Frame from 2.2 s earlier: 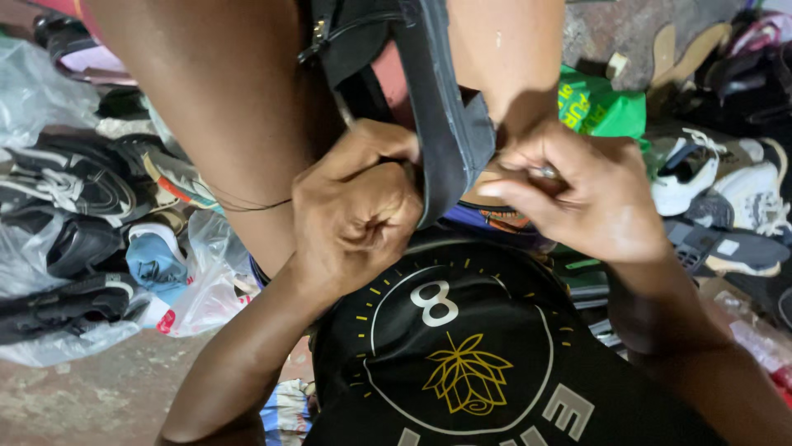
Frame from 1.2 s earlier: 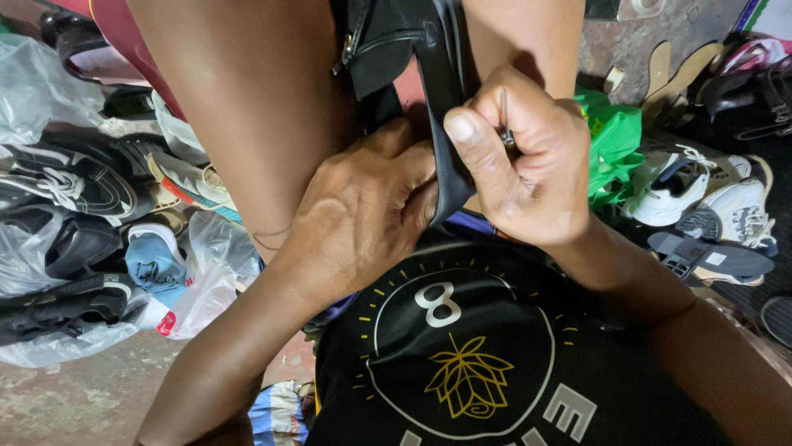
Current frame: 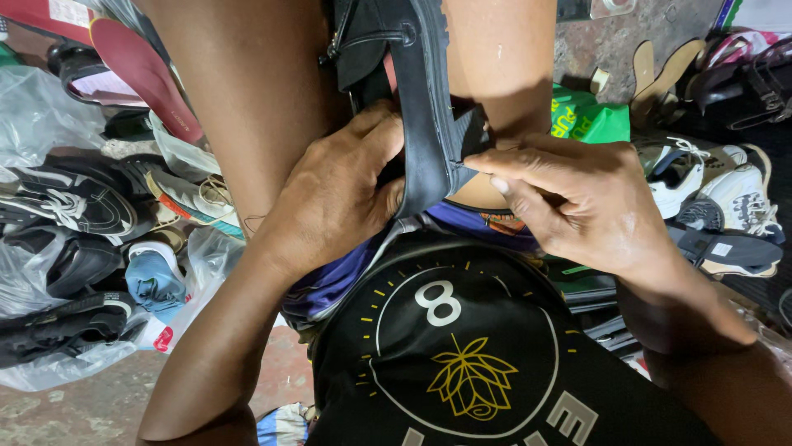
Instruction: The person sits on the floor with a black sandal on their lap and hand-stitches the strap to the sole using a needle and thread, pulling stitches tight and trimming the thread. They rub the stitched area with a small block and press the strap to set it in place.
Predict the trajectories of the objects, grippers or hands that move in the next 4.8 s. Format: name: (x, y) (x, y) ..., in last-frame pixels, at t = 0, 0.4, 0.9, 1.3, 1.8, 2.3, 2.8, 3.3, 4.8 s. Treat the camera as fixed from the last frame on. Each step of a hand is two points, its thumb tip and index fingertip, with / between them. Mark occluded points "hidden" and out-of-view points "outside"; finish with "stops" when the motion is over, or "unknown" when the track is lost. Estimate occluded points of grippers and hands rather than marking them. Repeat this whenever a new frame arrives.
black shoe: (415, 87) (454, 107) (470, 150) (459, 166) (448, 170) (432, 154) (433, 160) (435, 153) (440, 154)
stitching awl with brass-coloured handle: (485, 171) (500, 174) (520, 207) (497, 228) (530, 217) (538, 194) (527, 206) (481, 200) (577, 196)
black thread: (251, 223) (251, 223) (251, 223) (251, 223) (271, 256) (291, 287) (386, 250) hidden (512, 197)
left hand: (413, 180)/(422, 132) (445, 197)/(467, 142) (451, 228)/(478, 173) (442, 240)/(462, 189) (421, 253)/(403, 239) (397, 295)/(375, 264) (361, 249)/(384, 252) (427, 216)/(432, 201) (490, 226)/(502, 195)
right hand: (509, 178)/(480, 160) (547, 203)/(516, 168) (551, 205)/(533, 202) (517, 223)/(522, 222) (502, 225)/(506, 220) (506, 204)/(510, 197) (502, 214)/(500, 205) (493, 213)/(504, 195) (539, 212)/(593, 189)

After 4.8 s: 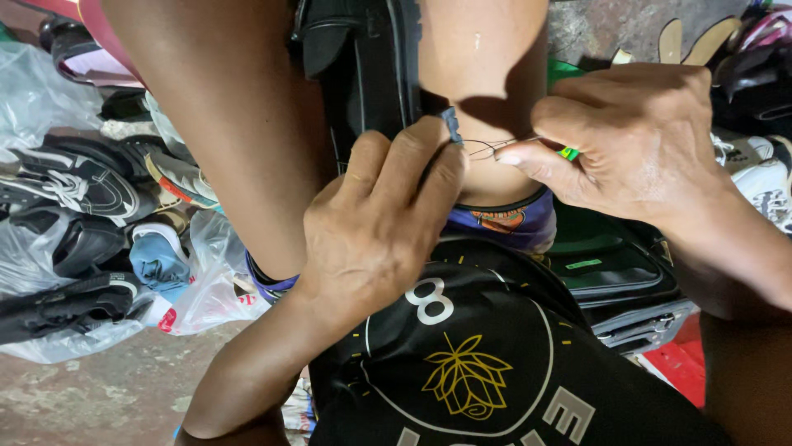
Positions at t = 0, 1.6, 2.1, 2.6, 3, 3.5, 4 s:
black shoe: (375, 81) (370, 48) (384, 75) (392, 64) (389, 57) (409, 47) (410, 57)
stitching awl with brass-coloured handle: (554, 147) hidden (531, 159) (484, 148) (478, 144) (573, 143) (604, 96)
black thread: (478, 149) (488, 97) (499, 152) (524, 77) (267, 171) (231, 153) (237, 151)
left hand: (439, 178)/(453, 136) (461, 214)/(398, 63) (356, 164)/(356, 111) (352, 157)/(321, 196) (186, 145)/(172, 177) (406, 150)/(393, 138) (412, 143)/(396, 133)

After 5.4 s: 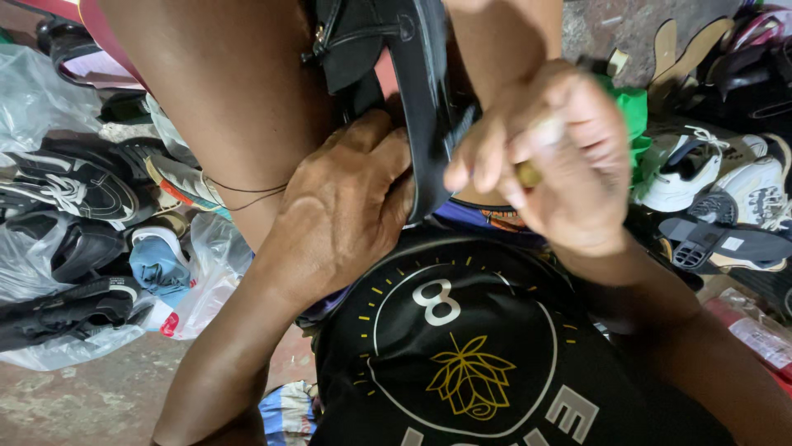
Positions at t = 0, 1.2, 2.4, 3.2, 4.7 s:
black shoe: (408, 87) (398, 102) (409, 66) (429, 53) (437, 85)
stitching awl with brass-coloured handle: (528, 172) (629, 104) (461, 138) (484, 130) (549, 112)
left hand: (419, 173)/(426, 148) (394, 182)/(395, 150) (403, 181)/(411, 112) (412, 173)/(418, 107) (333, 233)/(330, 231)
right hand: (548, 121)/(525, 134) (657, 43)/(595, 60) (523, 167)/(469, 128) (538, 132)/(505, 128) (513, 125)/(518, 119)

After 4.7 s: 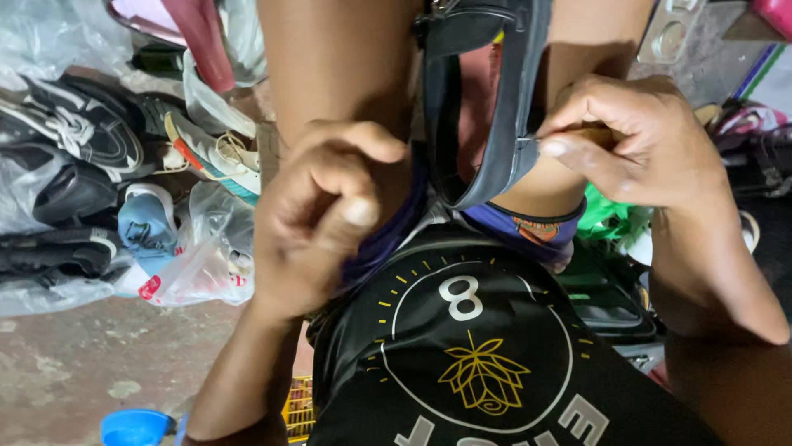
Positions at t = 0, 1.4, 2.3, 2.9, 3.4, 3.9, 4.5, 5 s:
black shoe: (489, 87) (499, 65) (501, 54) (506, 46) (504, 35) (497, 36) (499, 56) (481, 67)
stitching awl with brass-coloured handle: (582, 134) (518, 132) (619, 154) (628, 170) (721, 51) (682, 89) (631, 140) (540, 154)
black thread: hidden (305, 154) (538, 146) (542, 175) (568, 100) (553, 140) (562, 132) (593, 125)
left hand: (380, 196)/(375, 196) (467, 133)/(472, 123) (523, 155)/(555, 121) (509, 177)/(544, 82) (521, 188)/(540, 23) (524, 194)/(526, 30) (440, 121)/(456, 78) (344, 128)/(310, 179)
right hand: (546, 140)/(552, 136) (523, 149)/(588, 131) (553, 169)/(604, 146) (582, 189)/(583, 177) (636, 64)/(646, 53) (748, 45)/(764, 20) (596, 155)/(600, 95) (459, 187)/(510, 107)

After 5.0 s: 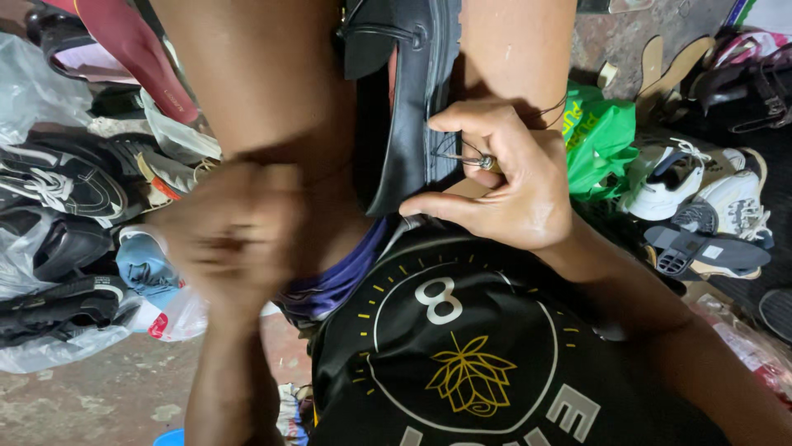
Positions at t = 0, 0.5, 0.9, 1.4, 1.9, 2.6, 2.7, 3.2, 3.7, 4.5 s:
black shoe: (411, 87) (423, 87) (423, 89) (425, 94) (426, 83) (432, 76) (428, 64) (419, 53) (421, 99) (418, 81)
stitching awl with brass-coloured handle: (485, 162) (519, 147) (588, 148) (575, 161) (543, 156) (519, 110) (509, 103) (510, 65) (561, 97) (465, 139)
black thread: (544, 114) (241, 149) (247, 158) (252, 159) (257, 156) (268, 146) (264, 143) (250, 148) (259, 163) (250, 150)
left hand: (285, 175)/(264, 228) (407, 174)/(397, 145) (428, 161)/(404, 164) (403, 167)/(382, 198) (421, 165)/(413, 126) (441, 164)/(443, 147) (441, 158)/(438, 146) (433, 158)/(407, 163) (403, 176)/(401, 128) (402, 171)/(408, 112)
right hand: (415, 203)/(445, 123) (454, 209)/(480, 111) (505, 208)/(517, 53) (536, 171)/(535, 166) (474, 189)/(524, 119) (483, 98)/(498, 137) (464, 85)/(488, 130) (468, 48)/(484, 101) (597, 131)/(580, 129) (516, 161)/(476, 136)

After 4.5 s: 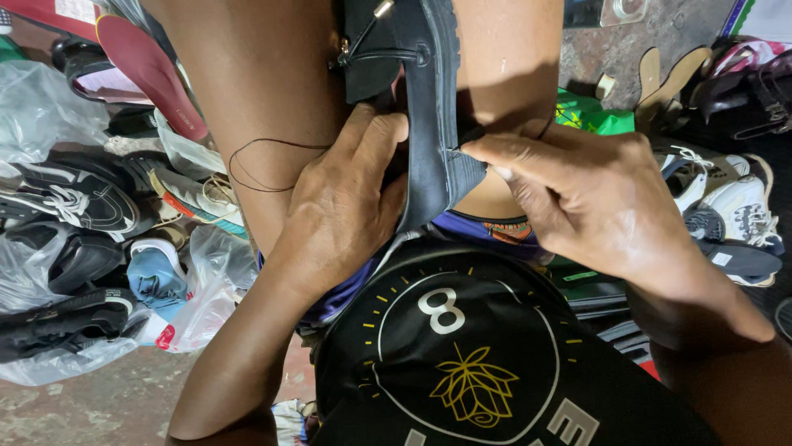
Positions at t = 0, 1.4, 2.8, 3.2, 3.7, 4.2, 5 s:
black shoe: (418, 97) (429, 100) (418, 104) (421, 99) (420, 93) (423, 71) (420, 78)
stitching awl with brass-coloured handle: (464, 150) (529, 139) (457, 150) (458, 147) (531, 109) (578, 147) hidden
black thread: (262, 164) (302, 200) (531, 104) (533, 75) (493, 128) (516, 140) (502, 199)
left hand: (405, 182)/(409, 126) (204, 205)/(209, 220) (403, 160)/(407, 143) (404, 163)/(404, 150) (393, 153)/(391, 132) (478, 155)/(494, 125) (482, 206)/(465, 59)
right hand: (514, 169)/(474, 147) (491, 148)/(496, 140) (483, 168)/(479, 144) (459, 149)/(491, 136) (534, 126)/(591, 116) (513, 163)/(566, 140) (469, 155)/(482, 146)

